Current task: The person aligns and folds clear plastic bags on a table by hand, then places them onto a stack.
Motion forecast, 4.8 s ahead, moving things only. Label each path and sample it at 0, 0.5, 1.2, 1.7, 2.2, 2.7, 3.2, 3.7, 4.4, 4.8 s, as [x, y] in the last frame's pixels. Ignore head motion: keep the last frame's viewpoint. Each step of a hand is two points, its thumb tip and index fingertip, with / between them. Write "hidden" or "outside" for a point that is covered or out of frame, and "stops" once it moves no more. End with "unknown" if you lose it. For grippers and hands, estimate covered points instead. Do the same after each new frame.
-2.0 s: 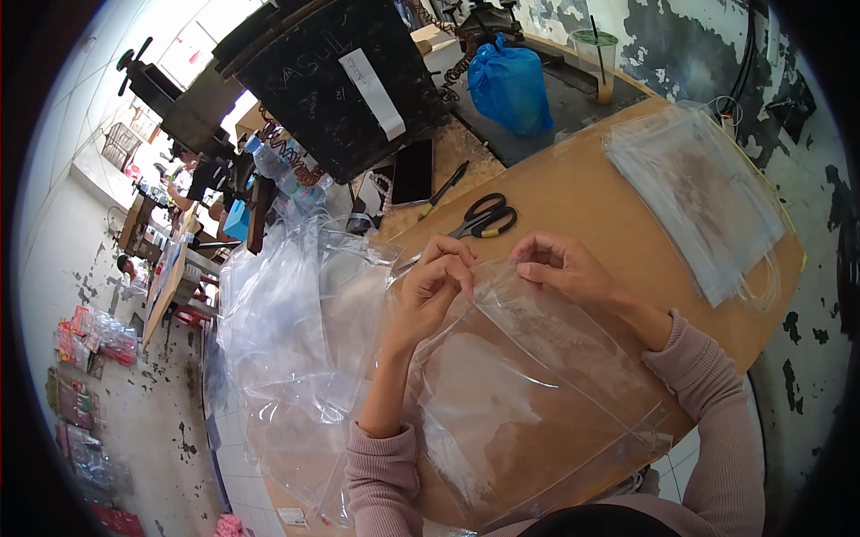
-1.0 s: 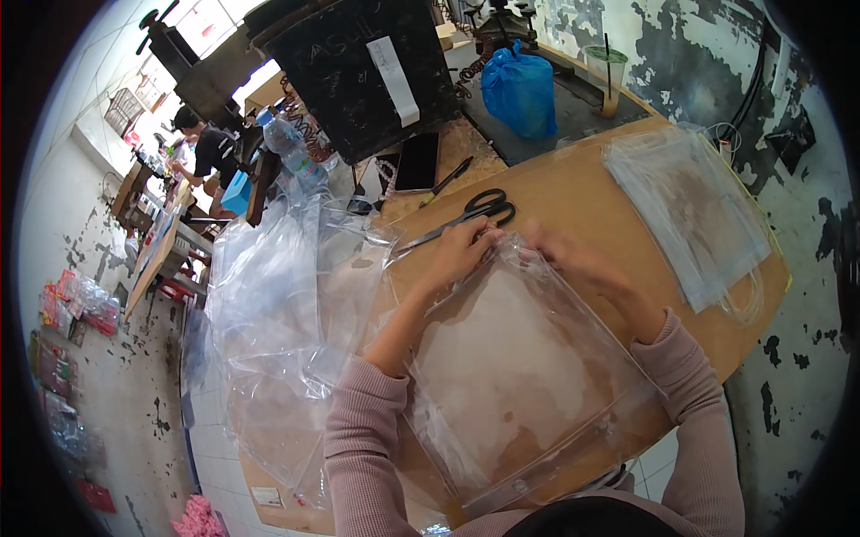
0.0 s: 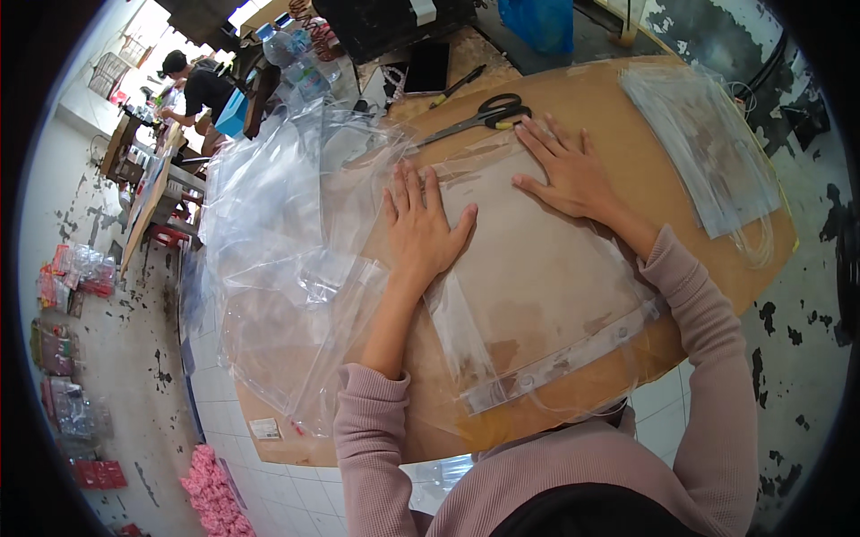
clear plastic bag: [527, 266] [532, 260] [690, 163] [703, 145] [701, 140] [709, 147] [692, 138] [701, 125] [710, 140] [710, 140]
clear plastic bag: hidden hidden hidden hidden hidden hidden hidden [316, 190] [313, 199] [290, 206]
left hand: [471, 204]/[425, 164] [448, 287]/[405, 243] [627, 202]/[615, 167] [661, 152]/[642, 127] [653, 153]/[625, 121] [693, 180]/[655, 121] [701, 176]/[684, 122] [701, 186]/[696, 147] [281, 214]/[278, 207] [60, 162]/[156, 72]
right hand: [518, 178]/[523, 126] [598, 219]/[609, 166] [767, 182]/[760, 161] [787, 156]/[759, 163] [767, 175]/[753, 165] [769, 170]/[768, 168] [744, 172]/[749, 150] [754, 171]/[764, 155] [632, 205]/[622, 153] [365, 89]/[384, 9]

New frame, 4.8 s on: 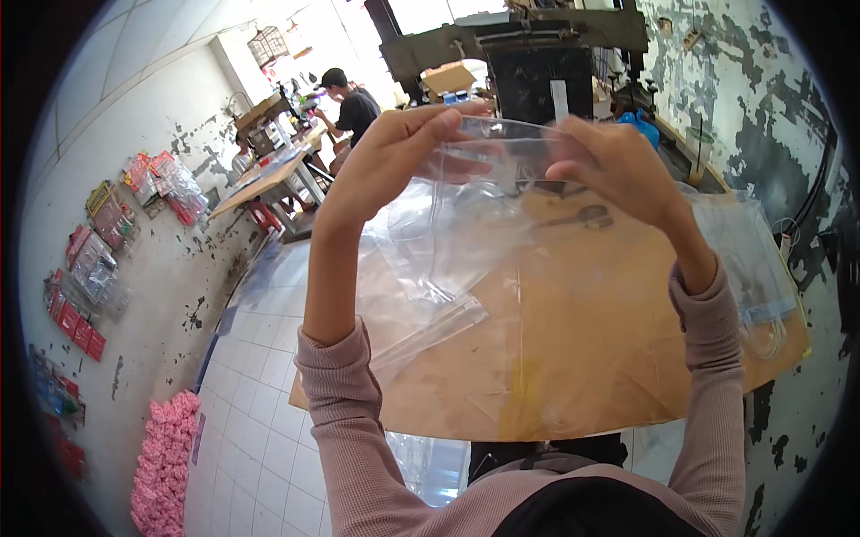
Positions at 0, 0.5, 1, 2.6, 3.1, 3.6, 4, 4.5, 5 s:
clear plastic bag: [464, 215] [567, 318] [597, 352] [585, 328] [590, 333] [599, 326] [691, 252] [737, 259] [734, 252]
left hand: [454, 108]/[483, 112] [557, 185]/[554, 185] [542, 291]/[529, 257] [549, 256]/[539, 269] [562, 314]/[556, 276] [573, 352]/[574, 310] [618, 297]/[623, 264] [709, 273]/[707, 249] [691, 254]/[689, 234]
right hand: [552, 169]/[562, 140] [634, 241]/[642, 271] [610, 242]/[622, 240] [560, 253]/[567, 253] [562, 243]/[565, 232] [671, 326]/[685, 306] [756, 272]/[752, 253] [767, 275]/[772, 265] [770, 260]/[782, 246]

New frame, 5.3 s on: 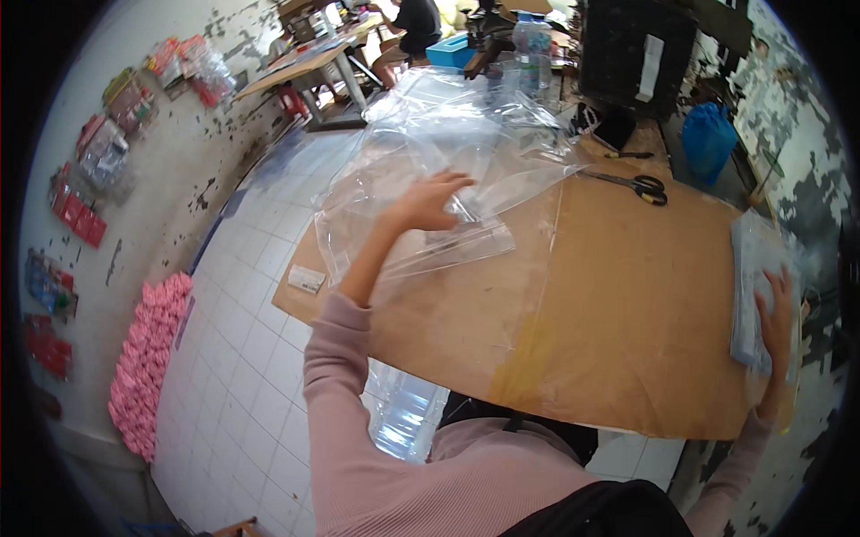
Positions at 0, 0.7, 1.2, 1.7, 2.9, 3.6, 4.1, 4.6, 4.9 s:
clear plastic bag: [450, 168] [531, 131] [577, 160] [655, 193] [666, 346] [618, 316] [619, 329] [612, 312] [641, 317]
left hand: [458, 216]/[477, 184] [417, 62]/[441, 72] outside [527, 105]/[525, 66] [597, 226]/[567, 218] [647, 214]/[656, 181] [589, 321]/[598, 278] [560, 262]/[582, 257] [596, 277]/[599, 254]
right hand: [761, 290]/[768, 269] [615, 171]/[643, 109] [728, 188]/[735, 144] [804, 213]/[779, 205] [815, 311]/[802, 306] [726, 336]/[729, 329] [674, 300]/[689, 278] [680, 295]/[687, 286] [636, 336]/[654, 323]

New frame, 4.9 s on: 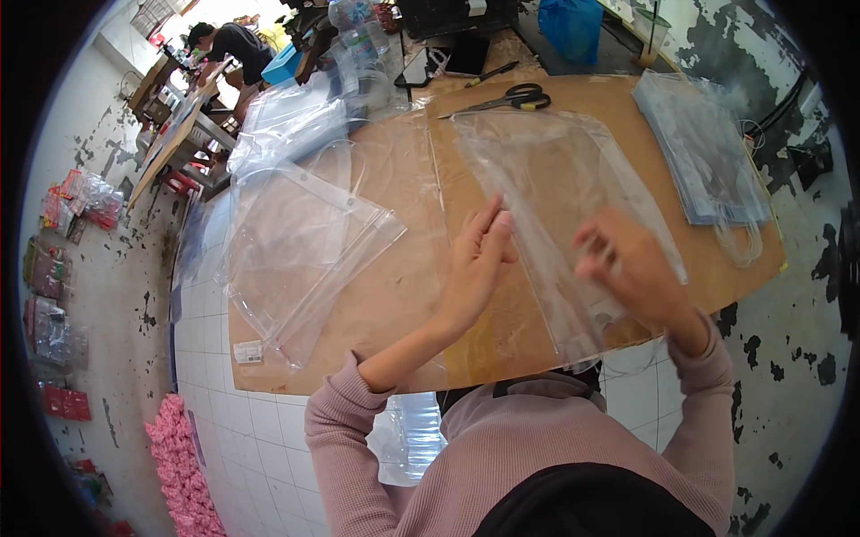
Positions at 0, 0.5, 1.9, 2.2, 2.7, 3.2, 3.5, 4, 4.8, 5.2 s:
clear plastic bag: [578, 228] [588, 227] [583, 226] [586, 221] [592, 221] [601, 253] [601, 250] [594, 253] [606, 263] [634, 267]
left hand: [506, 215]/[501, 187] [544, 239]/[528, 190] [494, 191]/[502, 204] [505, 191]/[492, 193] [477, 139]/[497, 148] [519, 175]/[518, 165] [511, 177]/[517, 158] [472, 174]/[475, 164] [557, 335]/[584, 303] [642, 358]/[666, 325]
right hand: [578, 256]/[593, 231] [579, 327]/[608, 307] [588, 333]/[575, 302] [578, 322]/[561, 289] [580, 329]/[564, 296] [549, 164]/[541, 123] [555, 131]/[548, 126] [622, 165]/[616, 142] [587, 402]/[578, 384] [574, 255]/[570, 246]

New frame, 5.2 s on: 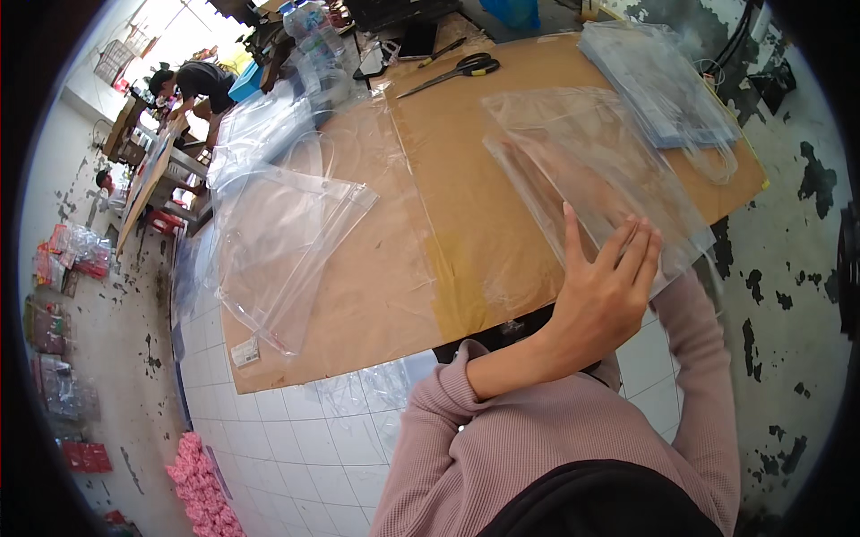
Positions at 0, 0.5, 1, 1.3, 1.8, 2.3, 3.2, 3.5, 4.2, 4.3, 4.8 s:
clear plastic bag: [598, 188] [587, 195] [585, 188] [583, 181] [582, 177] [574, 182] [575, 180] [576, 180] [579, 185] [584, 184] [506, 182]
left hand: [630, 271]/[644, 231] [525, 204]/[474, 141] [537, 161]/[487, 142] [534, 157]/[488, 136] [538, 159]/[480, 123] [529, 164]/[478, 120] [534, 165]/[493, 135] [526, 140]/[494, 114] [485, 133]/[489, 141] [489, 130]/[489, 138] [386, 144]/[381, 151]
right hand: [541, 196]/[536, 190] [474, 128]/[471, 134] [492, 130]/[484, 127] [514, 116]/[492, 113] [519, 109]/[499, 108] [509, 119]/[488, 113] [505, 134]/[493, 110] [505, 133]/[493, 113] [516, 130]/[502, 100] [511, 147]/[499, 108] [680, 181]/[678, 177]

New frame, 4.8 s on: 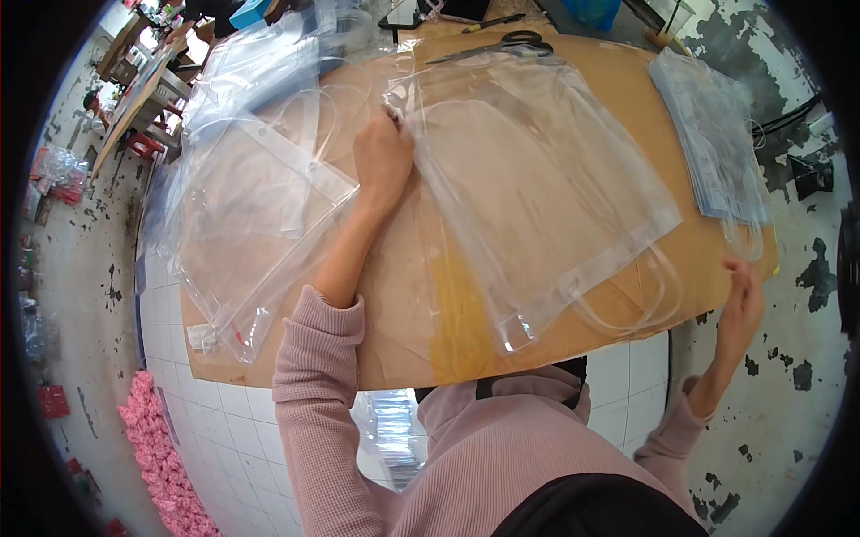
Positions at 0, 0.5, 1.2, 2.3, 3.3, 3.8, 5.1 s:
clear plastic bag: [537, 195] [542, 198] [554, 187] [555, 185] [541, 210] [549, 202] [715, 113]
left hand: [406, 112]/[397, 118] [411, 120]/[398, 123] [433, 145]/[467, 127] [439, 178]/[467, 132] [495, 311]/[538, 278] [573, 90]/[562, 91] unknown
right hand: [727, 274]/[721, 259] [572, 306]/[580, 274] [542, 313]/[525, 282] [526, 343]/[514, 309] [554, 146]/[556, 101] [598, 105]/[591, 113] [791, 166]/[783, 155]

